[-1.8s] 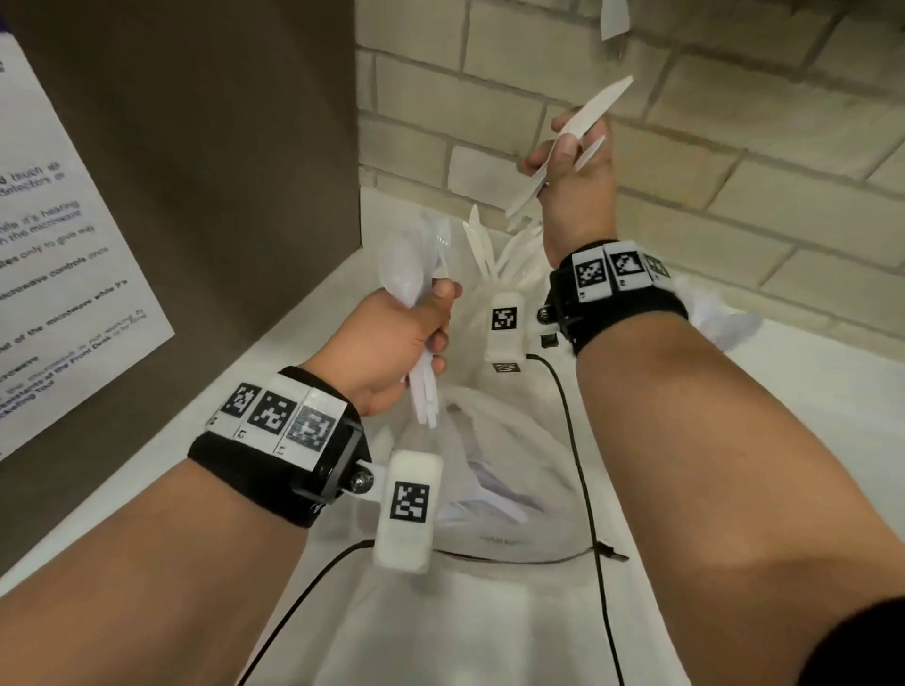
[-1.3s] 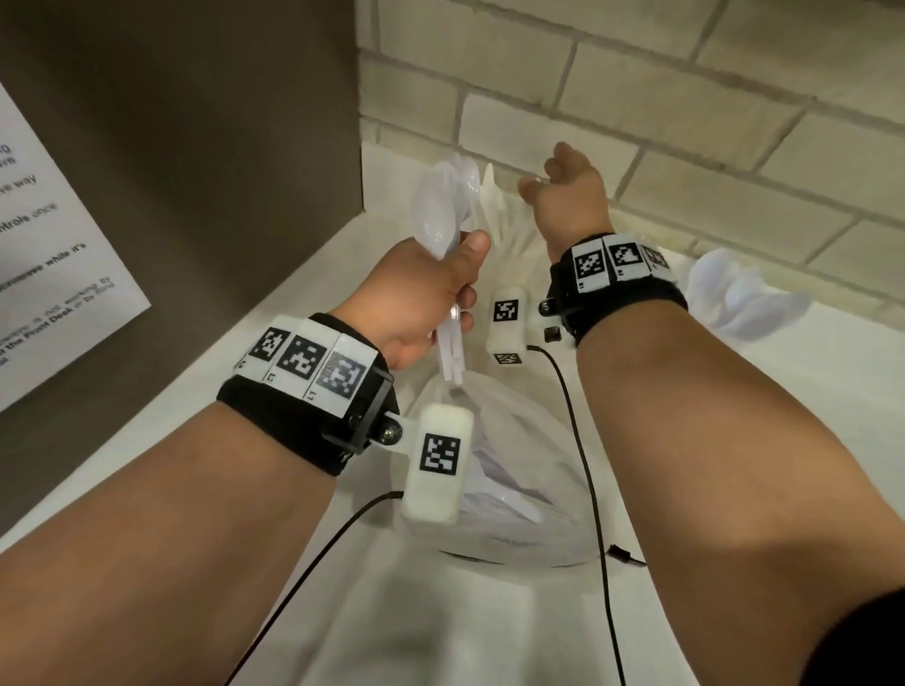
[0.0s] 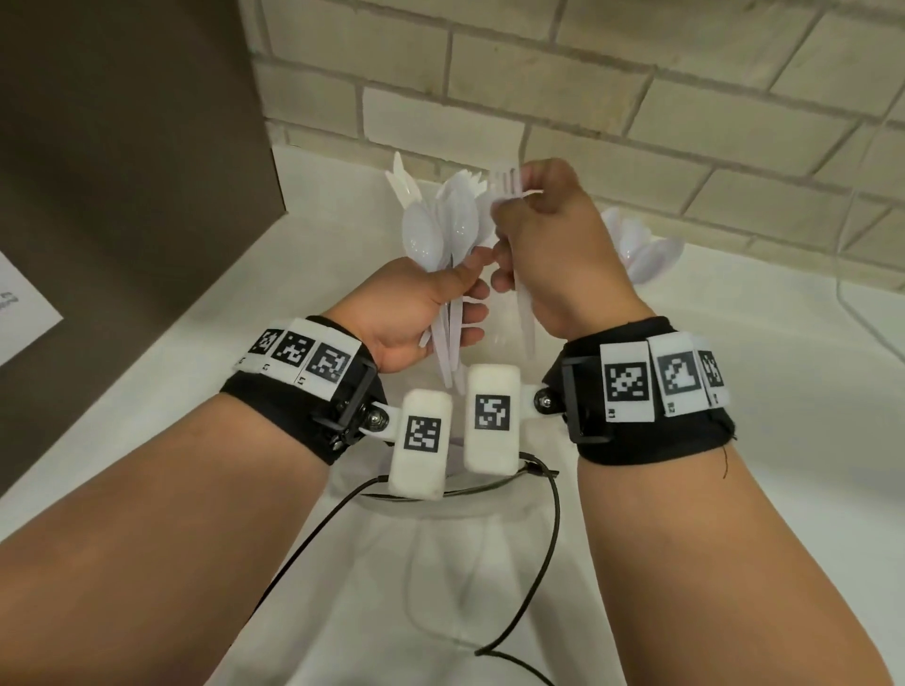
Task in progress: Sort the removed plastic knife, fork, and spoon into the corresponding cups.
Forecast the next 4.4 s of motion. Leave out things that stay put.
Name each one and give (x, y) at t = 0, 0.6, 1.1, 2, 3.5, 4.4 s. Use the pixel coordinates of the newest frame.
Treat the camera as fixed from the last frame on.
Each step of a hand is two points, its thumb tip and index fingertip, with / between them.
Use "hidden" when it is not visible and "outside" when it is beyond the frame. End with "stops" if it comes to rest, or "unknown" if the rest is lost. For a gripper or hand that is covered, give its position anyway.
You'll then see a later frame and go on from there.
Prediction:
bunch of plastic cutlery, mostly spoons: (447, 269) (439, 262) (434, 264) (430, 259) (424, 266) (504, 290)
white plastic forks: (516, 248) (509, 235) (536, 224) (504, 236) hidden hidden
left hand: (484, 256)/(493, 273) (467, 246)/(489, 261) (461, 265)/(478, 256) (452, 235)/(482, 253) (462, 242)/(474, 259) (543, 301)/(567, 330)
right hand: (503, 206)/(506, 190) (482, 210)/(484, 207) (526, 189)/(525, 186) (463, 214)/(470, 216) (538, 167)/(533, 161) (539, 206)/(510, 176)

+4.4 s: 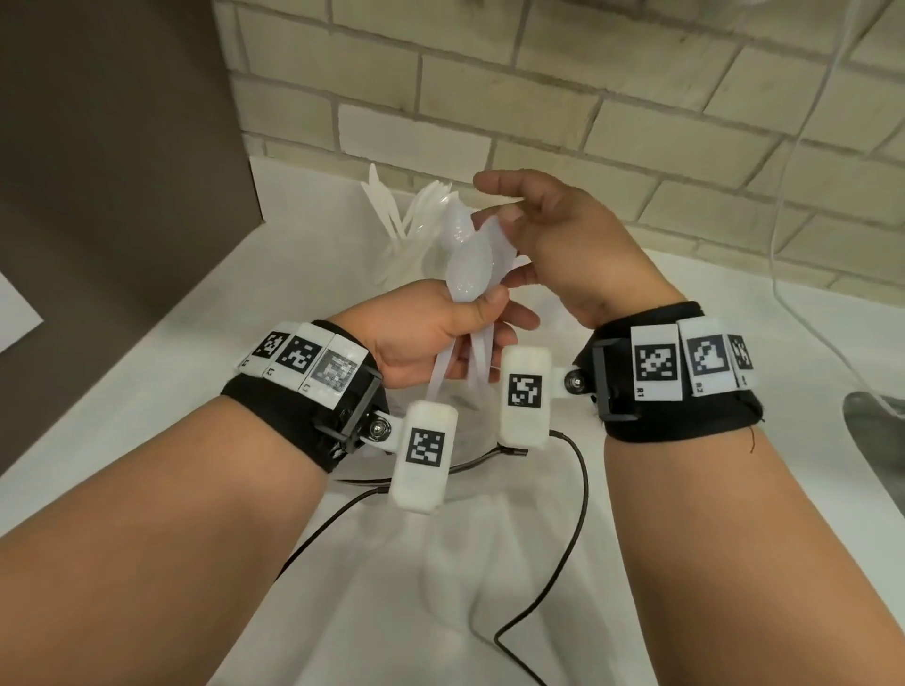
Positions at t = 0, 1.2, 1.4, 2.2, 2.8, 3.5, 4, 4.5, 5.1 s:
bunch of plastic cutlery, mostly spoons: (474, 286) (554, 269) (663, 196) hidden hidden hidden hidden hidden hidden
bunch of mixed plastic cutlery: hidden hidden (407, 419) (407, 419) (403, 425) (396, 425) (401, 397) (433, 341) (446, 177)
left hand: (509, 294)/(531, 321) (428, 355)/(416, 348) (395, 406)/(400, 400) (399, 435)/(419, 353) (334, 409)/(382, 361) (331, 409)/(376, 350) (313, 403)/(373, 364) (354, 402)/(382, 356) (381, 282)/(445, 315)
right hand: (503, 209)/(476, 183) (591, 205)/(582, 204) (727, 148)/(707, 137) (530, 241)/(517, 234) (418, 444)/(424, 407) (403, 449)/(412, 415) (394, 431)/(396, 392) (395, 377)/(413, 339) (400, 192)/(430, 156)

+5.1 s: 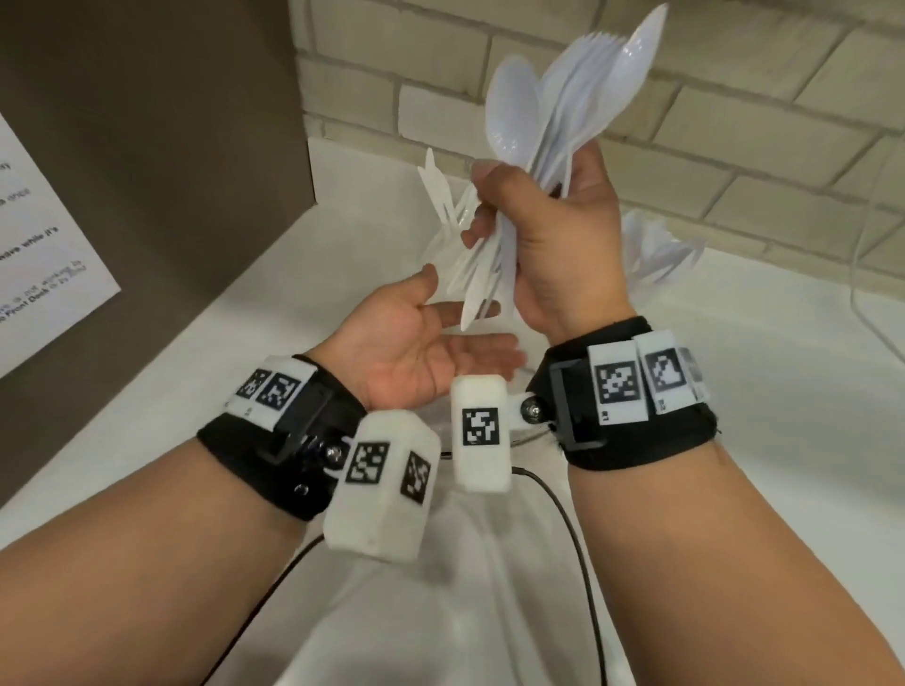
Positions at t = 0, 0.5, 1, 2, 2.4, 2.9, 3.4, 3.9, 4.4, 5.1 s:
bunch of mixed plastic cutlery: (537, 163) (518, 226) (507, 230) (432, 261) (433, 294) (439, 309) (443, 328) (443, 329) (418, 297) (371, 256)
white plastic knives: hidden hidden hidden hidden (450, 239) (479, 240) (521, 225) (524, 234) (626, 159) (481, 147)
left hand: (444, 269)/(506, 307) (456, 283)/(503, 282) (427, 272)/(488, 298) (478, 259)/(490, 249) (475, 304)/(480, 316) (481, 327)/(482, 337) (493, 342)/(497, 355) (492, 351)/(490, 361) (460, 272)/(462, 302) (415, 240)/(410, 252)
right hand: (480, 177)/(513, 140) (449, 240)/(471, 234) (443, 255)/(447, 249) (395, 326)/(420, 297) (483, 214)/(470, 217) (485, 211)/(463, 233) (463, 264)/(465, 234) (476, 231)/(474, 229) (620, 124)/(612, 114) (462, 120)/(469, 111)

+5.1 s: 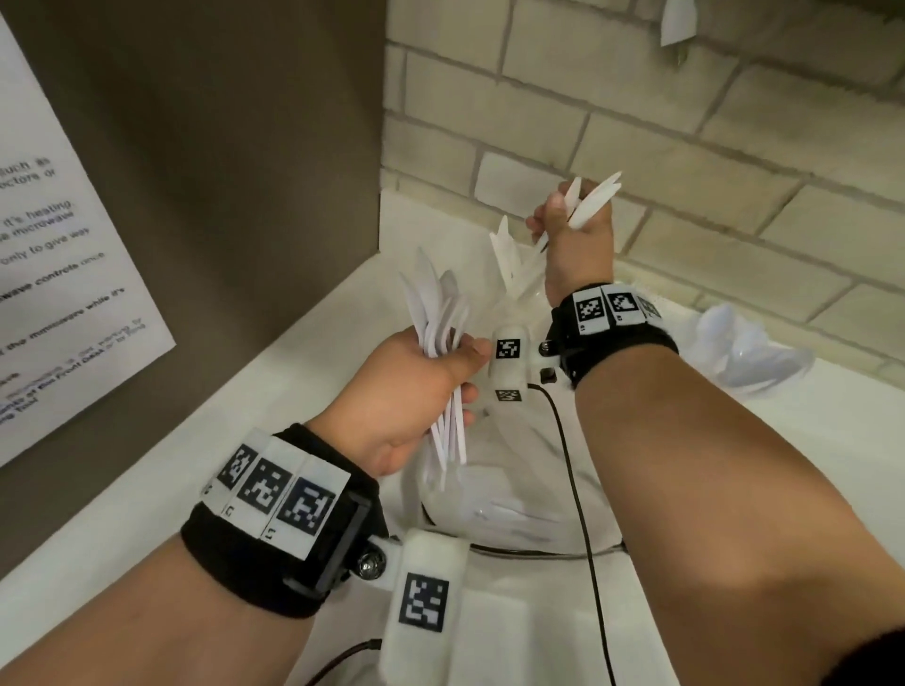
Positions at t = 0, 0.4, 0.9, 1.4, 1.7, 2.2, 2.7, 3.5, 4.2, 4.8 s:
bunch of mixed plastic cutlery: (443, 354) (445, 360) (471, 387) (507, 447) (496, 442) (510, 469) (506, 448) (505, 433) (492, 410) (531, 386)
white plastic forks: hidden hidden hidden hidden (580, 439) (583, 432) (570, 429) (601, 413) (680, 395) (686, 267)
left hand: (491, 335)/(483, 347) (493, 340)/(485, 350) (521, 368)/(514, 390) (557, 430)/(553, 448) (539, 428)/(548, 449) (571, 496)/(556, 481) (523, 395)/(570, 432) (524, 419)/(548, 408) (519, 400)/(529, 405) (561, 379)/(569, 379)
right hand: (548, 198)/(558, 190) (541, 212)/(566, 184) (586, 279)/(574, 262) (550, 368)/(540, 387) (629, 368)/(605, 366) (538, 409)/(544, 409) (534, 407)/(534, 401) (571, 391)/(578, 380) (721, 354)/(729, 325) (682, 247)/(677, 238)

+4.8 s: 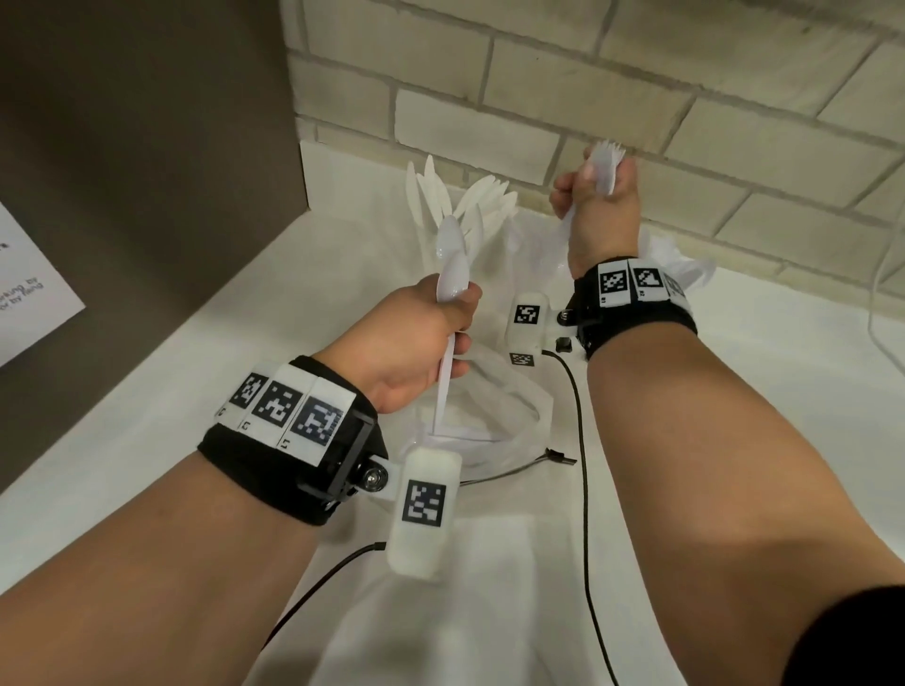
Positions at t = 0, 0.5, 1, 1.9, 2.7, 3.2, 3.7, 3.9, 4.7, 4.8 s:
bunch of mixed plastic cutlery: (450, 308) (447, 309) (477, 319) (509, 390) (748, 229) hidden hidden hidden hidden hidden
bunch of mixed plastic cutlery: (474, 446) (474, 446) (474, 446) (474, 446) (474, 446) (474, 446) (474, 446) (439, 452) (435, 448) (441, 444)
left hand: (477, 298)/(484, 298) (472, 303)/(480, 305) (495, 302)/(513, 331) (539, 368)/(543, 412) (439, 425)/(450, 392) (438, 392)/(504, 357) (423, 393)/(479, 368) (397, 394)/(433, 390) (383, 423)/(445, 362) (387, 418)/(451, 357)
right hand: (589, 167)/(583, 159) (548, 201)/(539, 195) (552, 221)/(559, 210) (540, 324)/(505, 340) (843, 181)/(807, 169) (657, 284)/(645, 263) (496, 387)/(474, 387) (447, 475)/(450, 417) (464, 466)/(459, 446) (468, 463)/(461, 437)

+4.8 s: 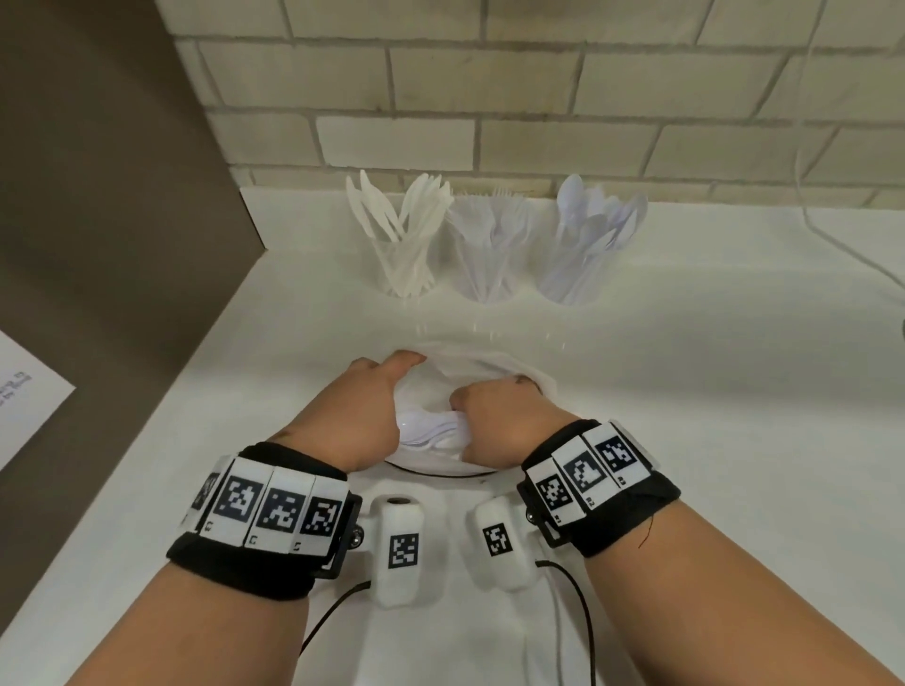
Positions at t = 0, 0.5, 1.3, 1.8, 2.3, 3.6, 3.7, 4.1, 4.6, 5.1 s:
bunch of mixed plastic cutlery: (436, 429) (462, 393) (531, 315) (489, 331) (502, 338) (474, 339) (480, 323) (499, 325) (487, 351) (487, 341)
left hand: (380, 417)/(425, 347) (391, 400)/(435, 344) (457, 434)/(444, 335) (457, 442)/(446, 357) (469, 426)/(458, 345) (518, 336)/(508, 295) (500, 295)/(490, 250) (517, 376)/(505, 359) (511, 408)/(518, 395) (511, 402)/(517, 380)
right hand: (466, 440)/(455, 419) (465, 415)/(483, 405) (488, 309)/(494, 313) (445, 355)/(457, 308) (464, 369)/(474, 343) (423, 403)/(433, 360) (438, 376)/(447, 358) (459, 307)/(459, 300) (453, 315)/(454, 336) (488, 298)/(477, 284)

